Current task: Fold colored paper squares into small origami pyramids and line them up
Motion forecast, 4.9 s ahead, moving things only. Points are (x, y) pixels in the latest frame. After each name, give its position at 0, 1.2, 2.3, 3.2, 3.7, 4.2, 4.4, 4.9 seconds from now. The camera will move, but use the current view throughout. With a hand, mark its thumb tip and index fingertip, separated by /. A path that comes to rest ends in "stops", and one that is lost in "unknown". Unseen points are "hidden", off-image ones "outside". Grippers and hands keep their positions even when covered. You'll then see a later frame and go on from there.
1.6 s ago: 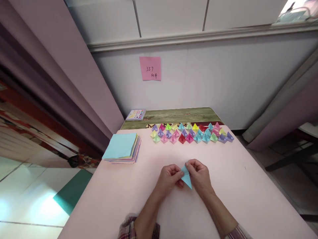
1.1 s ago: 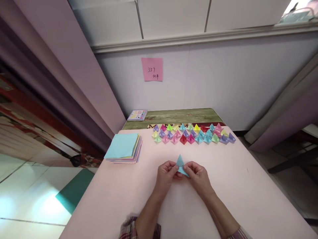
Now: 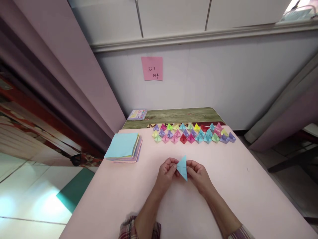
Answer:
light blue origami paper: (182, 168) (184, 172) (195, 167) (191, 176) (197, 174) (195, 171) (193, 170) (192, 174)
left hand: (179, 165)/(180, 165) (181, 175)/(188, 173) (196, 166)/(195, 167) (192, 168)/(183, 165) (197, 169)/(191, 165) (194, 177)/(193, 169) (197, 179)/(192, 171) (195, 176)/(191, 175)
right hand: (184, 166)/(181, 166) (192, 170)/(186, 166) (202, 168)/(198, 162) (199, 173)/(195, 170) (197, 170)/(197, 173) (201, 173)/(195, 168) (198, 173)/(194, 167) (195, 175)/(194, 172)

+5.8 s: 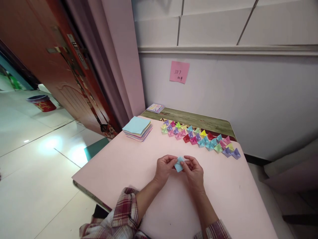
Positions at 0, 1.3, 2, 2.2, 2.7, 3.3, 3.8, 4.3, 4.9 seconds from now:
light blue origami paper: (179, 165) (178, 161) (180, 161) (181, 158) (183, 159) (182, 162) (183, 166) (184, 170) (181, 164)
left hand: (179, 159)/(178, 160) (176, 159)/(174, 159) (177, 158)/(175, 159) (177, 158)/(175, 159) (180, 161)/(177, 161) (179, 162)/(176, 162) (181, 163)/(178, 163) (182, 167)/(179, 166) (178, 162)/(177, 161)
right hand: (182, 162)/(183, 159) (182, 163)/(181, 161) (181, 165)/(181, 161) (181, 164)/(181, 162) (184, 161)/(189, 155) (186, 160)/(184, 160) (187, 160)/(185, 160) (187, 161)/(186, 165) (186, 162)/(184, 160)

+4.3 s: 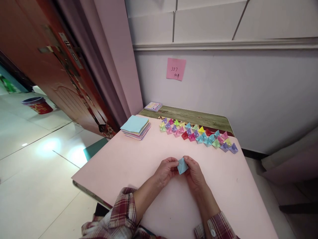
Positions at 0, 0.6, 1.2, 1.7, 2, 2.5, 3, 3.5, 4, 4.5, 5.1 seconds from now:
light blue origami paper: (182, 166) (179, 160) (180, 161) (179, 159) (178, 162) (178, 160) (179, 163) (178, 163) (178, 157) stops
left hand: (180, 163)/(177, 163) (176, 159)/(175, 158) (178, 160)/(177, 159) (178, 159)/(176, 161) (178, 161)/(178, 156) (180, 161)/(177, 165) (178, 160)/(176, 164) (177, 157)/(175, 161) (180, 162)/(177, 169) (179, 161)/(175, 158) (179, 161)/(177, 160)
right hand: (185, 157)/(184, 161) (184, 158)/(182, 157) (182, 159)/(182, 156) (182, 160)/(180, 158) (180, 162)/(179, 163) (179, 161)/(179, 162) (180, 160)/(180, 161) (181, 159)/(181, 162) stops

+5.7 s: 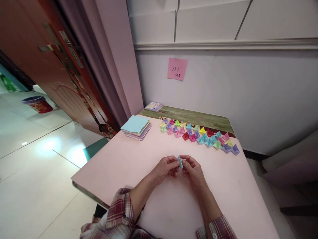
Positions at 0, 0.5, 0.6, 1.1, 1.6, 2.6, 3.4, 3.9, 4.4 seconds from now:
light blue origami paper: (180, 163) (178, 163) (178, 162) (180, 164) (175, 169) (177, 162) (178, 165) stops
left hand: (180, 162)/(179, 165) (181, 166)/(176, 161) (181, 165)/(176, 158) (181, 164)/(178, 163) (177, 162)/(175, 160) (180, 163)/(178, 161) (180, 164)/(177, 157) (176, 159)/(175, 162) (176, 162)/(174, 163)
right hand: (183, 161)/(181, 160) (181, 162)/(183, 163) (181, 163)/(183, 161) (183, 161)/(183, 163) (179, 169)/(177, 166) (179, 164)/(179, 162) (179, 163)/(182, 160) (178, 167)/(179, 163) (178, 166)/(179, 167)

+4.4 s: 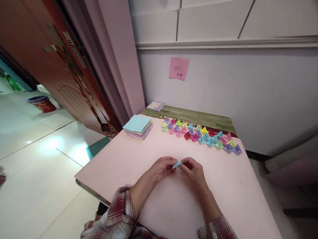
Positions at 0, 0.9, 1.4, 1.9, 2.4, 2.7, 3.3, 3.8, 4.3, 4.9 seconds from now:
light blue origami paper: (177, 165) (181, 162) (179, 159) (171, 166) (171, 166) (180, 171) (184, 168) stops
left hand: (178, 161)/(176, 162) (182, 164)/(179, 165) (182, 171)/(179, 157) (164, 159)/(170, 156) (166, 159)/(172, 158) (172, 164)/(179, 162) (175, 164)/(181, 162) (182, 164)/(183, 166) (177, 165)/(181, 166) (182, 169)/(185, 169)
right hand: (180, 165)/(181, 166) (183, 161)/(183, 165) (184, 163)/(184, 159) (184, 161)/(185, 157) (195, 165)/(189, 162) (194, 160)/(195, 158) (190, 163)/(189, 162) (188, 165)/(189, 169) (194, 170)/(189, 169) (192, 169)/(186, 168)

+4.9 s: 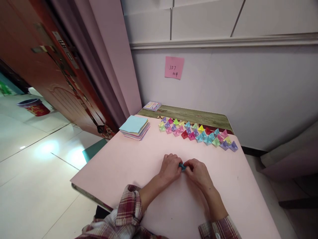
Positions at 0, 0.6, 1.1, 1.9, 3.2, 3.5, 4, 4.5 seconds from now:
light blue origami paper: (182, 166) (183, 167) (183, 167) (181, 166) (180, 165) (179, 164) (177, 164) (161, 132)
left hand: (180, 168)/(182, 168) (178, 166)/(184, 167) (181, 166)/(184, 168) (177, 166)/(180, 167) (178, 164)/(180, 166) (175, 164)/(178, 166) (172, 164)/(177, 165) (159, 135)/(160, 136)
right hand: (189, 167)/(184, 167) (189, 168)/(185, 168) (189, 167)/(185, 166) (185, 166)/(184, 166) (183, 166)/(181, 165) (183, 166)/(181, 166) (181, 164)/(179, 163) (185, 158)/(184, 158)

